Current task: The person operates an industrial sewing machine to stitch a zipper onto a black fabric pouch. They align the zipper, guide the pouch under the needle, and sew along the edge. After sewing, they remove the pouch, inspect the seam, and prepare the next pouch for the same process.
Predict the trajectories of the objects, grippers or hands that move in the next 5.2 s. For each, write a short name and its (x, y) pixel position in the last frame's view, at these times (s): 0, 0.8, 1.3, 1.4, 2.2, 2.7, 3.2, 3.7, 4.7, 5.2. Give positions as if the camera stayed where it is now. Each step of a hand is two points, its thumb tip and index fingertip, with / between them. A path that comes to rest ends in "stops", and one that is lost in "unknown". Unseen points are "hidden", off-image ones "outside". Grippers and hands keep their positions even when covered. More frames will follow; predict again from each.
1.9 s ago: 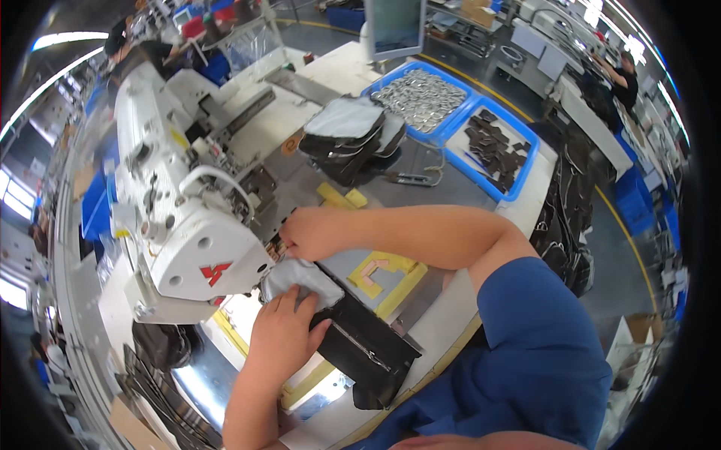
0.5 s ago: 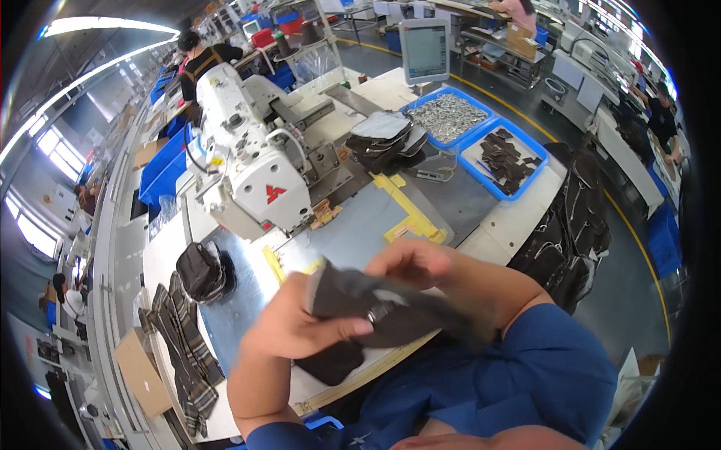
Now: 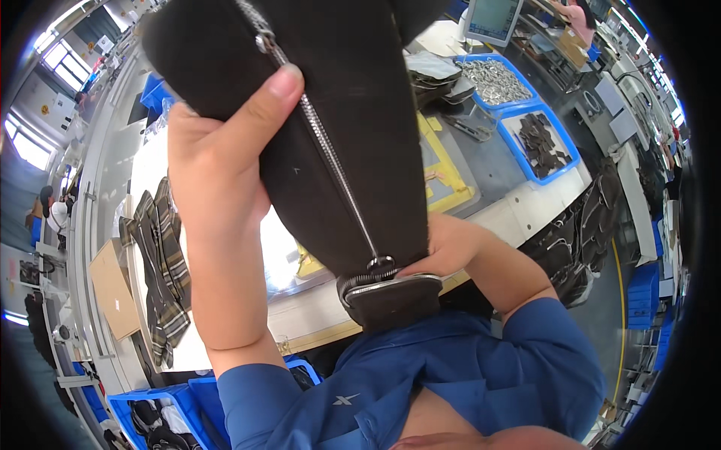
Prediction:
black zippered panel with attached pouch: (332, 157) (357, 196) (383, 178) (386, 184) (368, 185) (366, 185) (354, 187) (370, 233) (356, 214) (356, 206)
left hand: (283, 82)/(276, 43) (359, 183)/(350, 165) (367, 211)/(366, 188) (370, 215)/(367, 190) (356, 229)/(372, 220) (353, 233)/(368, 229) (345, 220)/(351, 223) (349, 240)/(361, 238) (341, 248)/(326, 209) (341, 233)/(343, 213)
right hand: (393, 279)/(367, 257) (352, 146)/(341, 135) (397, 190)/(376, 168) (389, 195)/(373, 170) (370, 203)/(353, 176) (364, 204)/(351, 181) (371, 192)/(349, 139) (381, 193)/(373, 186) (385, 222)/(378, 213) (378, 228)/(376, 222)

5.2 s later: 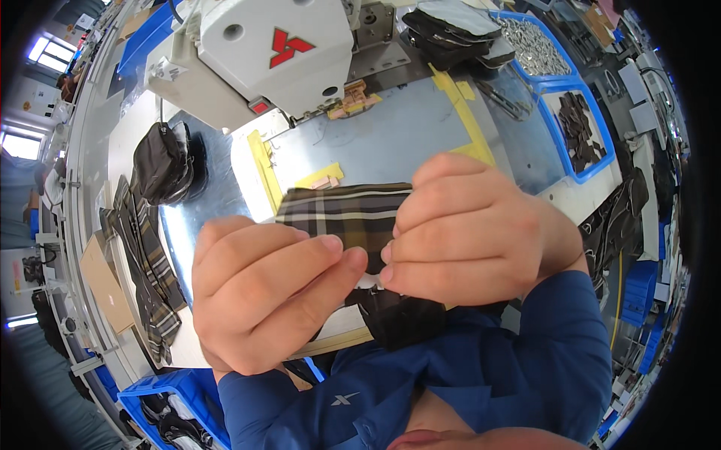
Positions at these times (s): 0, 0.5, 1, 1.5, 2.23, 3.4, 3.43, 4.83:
black zippered panel with attached pouch: (366, 242) (368, 249) (378, 248) (385, 248) (382, 260) (382, 215) (382, 214) (391, 201)
left hand: (343, 279)/(346, 260) (337, 270)/(339, 255) (354, 282)/(368, 278) (344, 274)/(347, 185) (373, 224)/(369, 206) (366, 139)/(351, 129) (367, 145)/(348, 130) (388, 206)/(364, 137)
right hand: (398, 278)/(396, 272) (395, 279)/(400, 277) (409, 289)/(403, 279) (383, 207)/(381, 186) (390, 223)/(393, 203) (370, 125)/(380, 124) (371, 125)/(383, 123) (386, 156)/(375, 133)

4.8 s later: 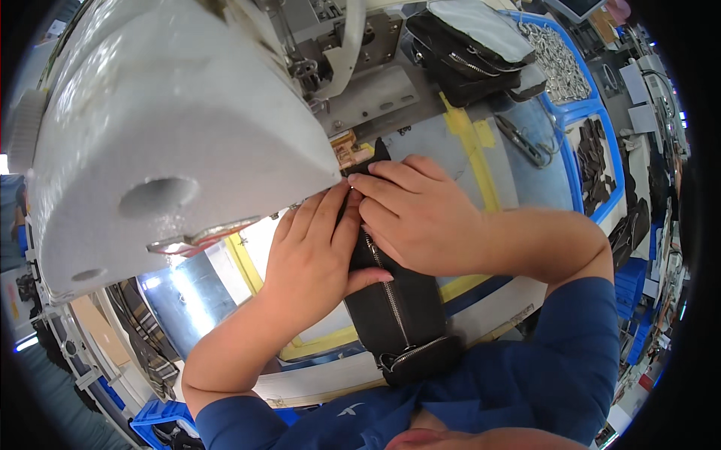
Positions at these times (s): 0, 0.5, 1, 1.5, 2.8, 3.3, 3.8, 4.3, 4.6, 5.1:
black zippered panel with attached pouch: (385, 283) (389, 288) (392, 289) (391, 286) (387, 273) (395, 288) (394, 287) (391, 276) (389, 280) (369, 287)
small dark strap tab: hidden hidden hidden hidden (489, 157) (355, 194) (354, 190) (354, 188) (351, 185) hidden
left hand: (381, 277)/(354, 198) (380, 273)/(352, 194) (381, 273)/(352, 193) (377, 271)/(351, 192) (377, 271)/(367, 222) (384, 277)/(378, 234) (383, 278)/(373, 229) (373, 267)/(348, 200) (375, 267)/(344, 201) (365, 260)/(323, 208)
right hand: (381, 228)/(367, 197) (366, 248)/(363, 200) (375, 258)/(365, 205) (373, 255)/(364, 202) (510, 146)/(502, 138) (377, 204)/(367, 188) (374, 200)/(357, 184) (379, 204)/(364, 192) (387, 205)/(365, 188) (360, 205)/(340, 185)

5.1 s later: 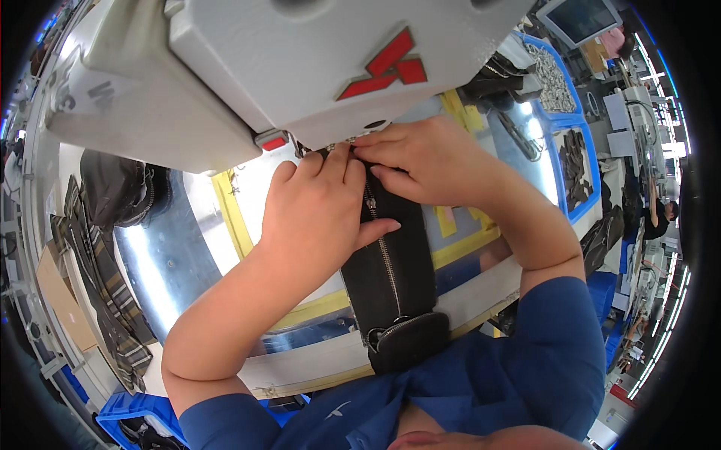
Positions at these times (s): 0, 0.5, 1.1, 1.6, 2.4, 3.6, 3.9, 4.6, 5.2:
black zippered panel with attached pouch: (385, 253) (384, 252) (380, 257) (391, 246) (399, 244) stops
silver metal D-ring: hidden hidden hidden hidden (538, 86) (381, 162) (383, 160) hidden hidden
left hand: (381, 227)/(347, 170) (382, 232)/(344, 175) (373, 232)/(341, 167) (366, 231)/(357, 162) (382, 240)/(379, 186) (391, 242)/(379, 166) (391, 244)/(378, 165) (390, 241)/(378, 160) (387, 233)/(371, 158)
right hand: (383, 170)/(365, 151) (381, 175)/(362, 153) (373, 183)/(357, 161) (434, 148)/(422, 134) (532, 83)/(538, 91) (398, 160)/(386, 151) (392, 146)/(394, 142) (402, 161)/(387, 144) (400, 160)/(389, 149)

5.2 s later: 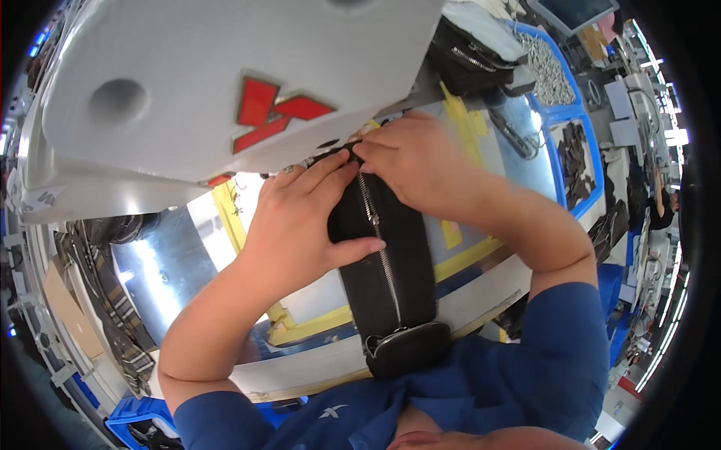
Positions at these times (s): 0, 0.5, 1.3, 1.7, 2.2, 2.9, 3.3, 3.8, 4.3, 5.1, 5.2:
black zippered panel with attached pouch: (384, 259) (351, 265) (356, 269) (360, 273) (363, 275) (359, 267) (359, 270) (353, 273) (348, 253) (378, 320) (378, 320)
small black pouch with grey lining: (482, 32) (482, 32) (482, 32) (482, 32) (482, 32) (482, 32) (482, 32) (482, 32) (471, 26) (367, 296) (354, 273)
small dark strap tab: (354, 152) hidden hidden hidden hidden hidden hidden hidden hidden (319, 150) (319, 150)
left hand: (367, 244)/(348, 168) (344, 226)/(316, 164) (347, 241)/(314, 165) (352, 244)/(312, 163) (363, 265)/(309, 168) (359, 262)/(310, 159) (355, 262)/(310, 162) (338, 263)/(303, 159) (344, 270)/(303, 155) (304, 234)/(294, 204) (302, 220)/(295, 197)
right hand: (378, 168)/(367, 157) (345, 166)/(349, 166) (345, 222)/(333, 158) (344, 223)/(337, 157) (344, 227)/(337, 157) (340, 222)/(334, 150) (342, 223)/(334, 153) (349, 254)/(355, 238) (502, 63)/(491, 49) (381, 224)/(384, 217) (363, 212)/(366, 202)

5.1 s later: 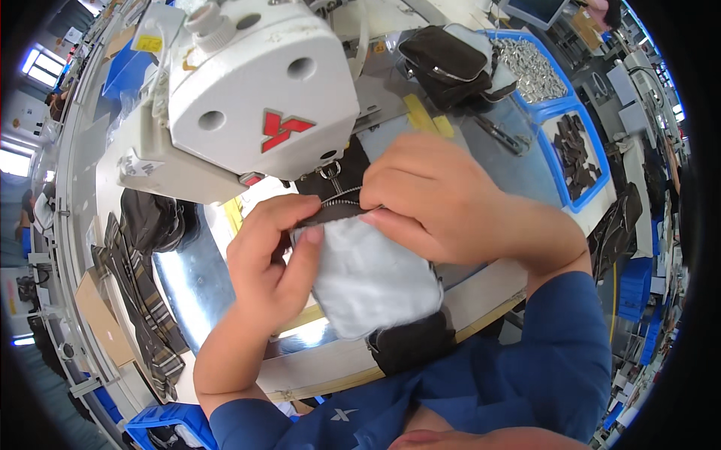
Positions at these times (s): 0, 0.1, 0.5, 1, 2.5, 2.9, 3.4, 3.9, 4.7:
small black pouch with grey lining: (366, 268) (360, 258) (359, 242) (359, 249) (359, 255) (358, 241) (346, 220) (331, 218) (346, 214)
left hand: (320, 229)/(310, 204) (320, 222)/(313, 203) (323, 219)/(321, 206) (334, 227)/(330, 215) (330, 225)/(331, 219) (320, 206)/(315, 207) (299, 179)/(289, 165) (293, 173)/(284, 162) (301, 178)/(292, 161)
right hand: (376, 214)/(375, 204) (367, 210)/(367, 200) (361, 209)/(354, 197) (360, 219)/(353, 212) (356, 215)/(354, 212) (350, 195)/(353, 191) (340, 159)/(351, 156) (332, 159)/(345, 155) (341, 156)/(351, 149)

